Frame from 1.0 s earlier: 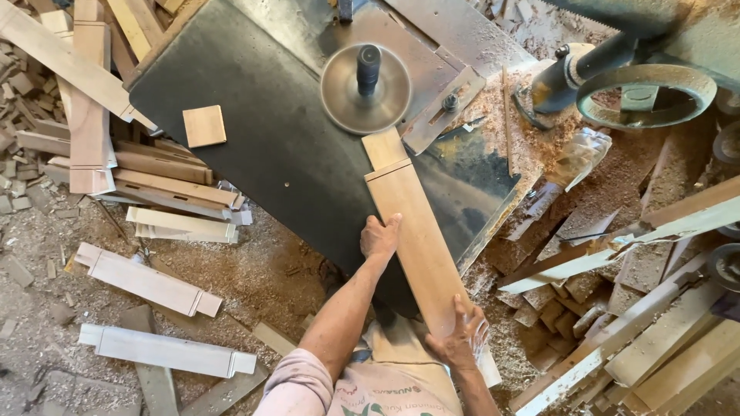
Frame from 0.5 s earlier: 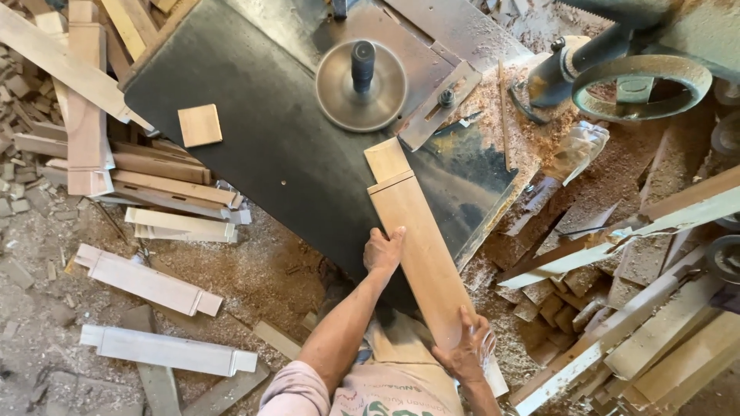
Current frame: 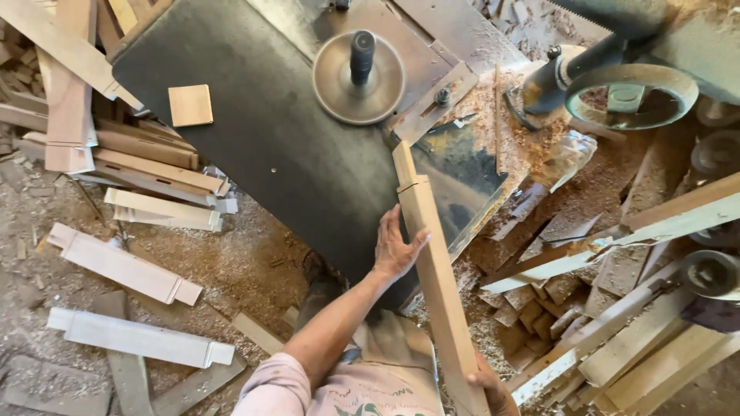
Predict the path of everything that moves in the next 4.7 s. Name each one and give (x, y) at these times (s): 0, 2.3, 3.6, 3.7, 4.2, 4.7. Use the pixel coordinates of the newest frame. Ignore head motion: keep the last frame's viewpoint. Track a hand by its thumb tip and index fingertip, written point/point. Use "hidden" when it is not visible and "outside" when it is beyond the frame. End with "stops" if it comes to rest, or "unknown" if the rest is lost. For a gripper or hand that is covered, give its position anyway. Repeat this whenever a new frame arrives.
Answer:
wooden plank with tenon ends: (443, 295) hidden (463, 318) (450, 315) (419, 278) (413, 259)
left hand: (428, 231)/(397, 205) (424, 230)/(411, 196) (421, 299)/(422, 276) (404, 313)/(404, 292) (415, 281)/(405, 241) (411, 266)/(400, 222)

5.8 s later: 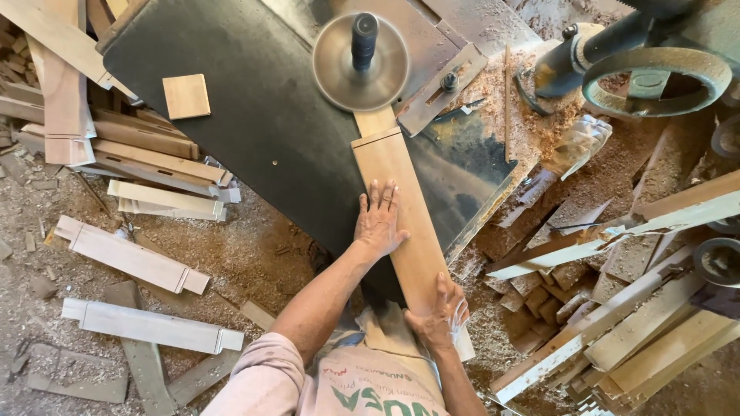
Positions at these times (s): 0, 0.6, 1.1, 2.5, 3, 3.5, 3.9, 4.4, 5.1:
wooden plank with tenon ends: (408, 229) (415, 248) (408, 238) (390, 226) (391, 258) (394, 278) (404, 282) (420, 270) (406, 242)
left hand: (407, 234)/(396, 189) (413, 256)/(403, 211) (406, 245)/(397, 200) (386, 228)/(371, 182) (390, 267)/(370, 224) (411, 257)/(355, 246) (397, 282)/(395, 273) (394, 236)/(377, 253) (381, 205)/(367, 223)
right hand: (406, 311)/(441, 275) (413, 334)/(447, 297) (401, 321)/(439, 289) (392, 307)/(423, 265) (405, 343)/(436, 301) (439, 367)/(451, 359) (435, 382)/(461, 332) (424, 357)/(462, 324) (411, 331)/(444, 299)

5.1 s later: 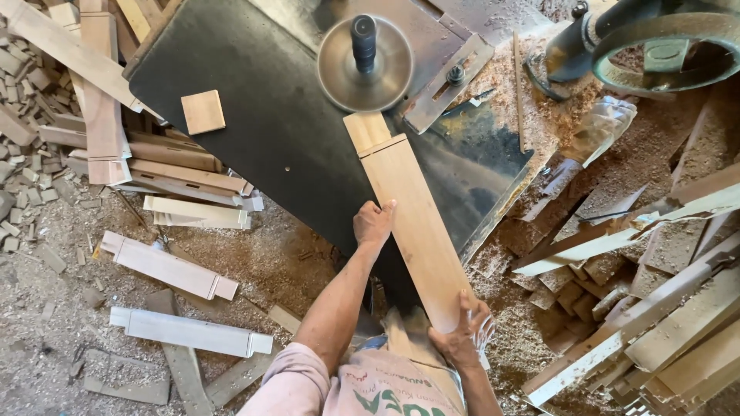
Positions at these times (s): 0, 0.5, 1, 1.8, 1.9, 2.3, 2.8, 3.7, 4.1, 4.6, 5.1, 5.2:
wooden plank with tenon ends: (419, 237) (409, 228) (393, 219) (373, 220) (373, 218) (369, 223) (361, 257) (587, 269) (424, 280) (432, 292) (440, 270) (443, 261)
left hand: (391, 202)/(378, 220) (384, 189)/(370, 207) (374, 181)/(360, 197) (363, 175)/(345, 188) (363, 175)/(344, 188) (349, 183)/(339, 194) (334, 239)/(319, 248) (534, 345)/(516, 252) (456, 286)/(388, 260) (425, 289)/(408, 243) (435, 265)/(420, 219) (437, 259)/(422, 213)
right hand: (428, 327)/(460, 293) (416, 316)/(447, 283) (381, 314)/(419, 285) (344, 311)/(386, 285) (345, 311)/(386, 285) (358, 318)/(395, 283) (388, 352)/(411, 311) (494, 360)/(542, 329) (460, 355)/(478, 351) (468, 322)/(470, 330) (449, 357)/(480, 323) (449, 351)/(481, 316)

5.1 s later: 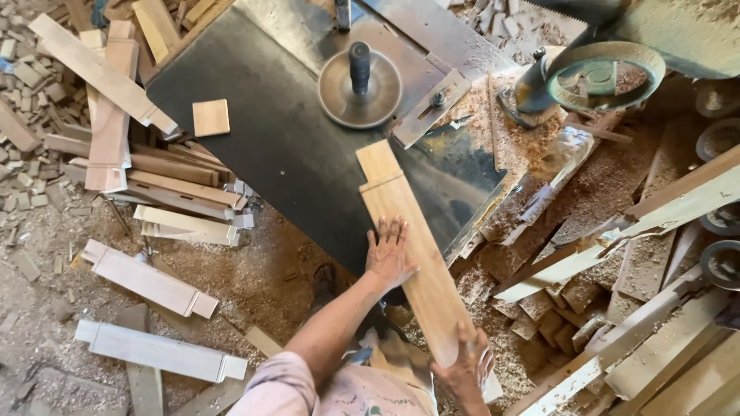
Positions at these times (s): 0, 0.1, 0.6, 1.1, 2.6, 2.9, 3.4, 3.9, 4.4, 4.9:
wooden plank with tenon ends: (422, 272) (425, 264) (421, 253) (414, 240) (412, 246) (406, 233) (400, 227) (399, 228) (393, 221) (392, 222)
left hand: (418, 266)/(405, 221) (420, 260)/(407, 216) (416, 248)/(404, 204) (411, 240)/(399, 196) (408, 244)/(398, 200) (404, 233)/(392, 189) (399, 226)/(389, 183) (397, 226)/(388, 182) (390, 221)/(383, 177) (387, 221)/(379, 178)
right hand: (429, 363)/(460, 326) (430, 356)/(461, 319) (425, 341)/(454, 305) (421, 335)/(450, 297) (416, 335)/(447, 301) (410, 320)/(440, 290) (404, 314)/(434, 282) (399, 313)/(430, 283) (393, 307)/(424, 277) (392, 310)/(422, 276)

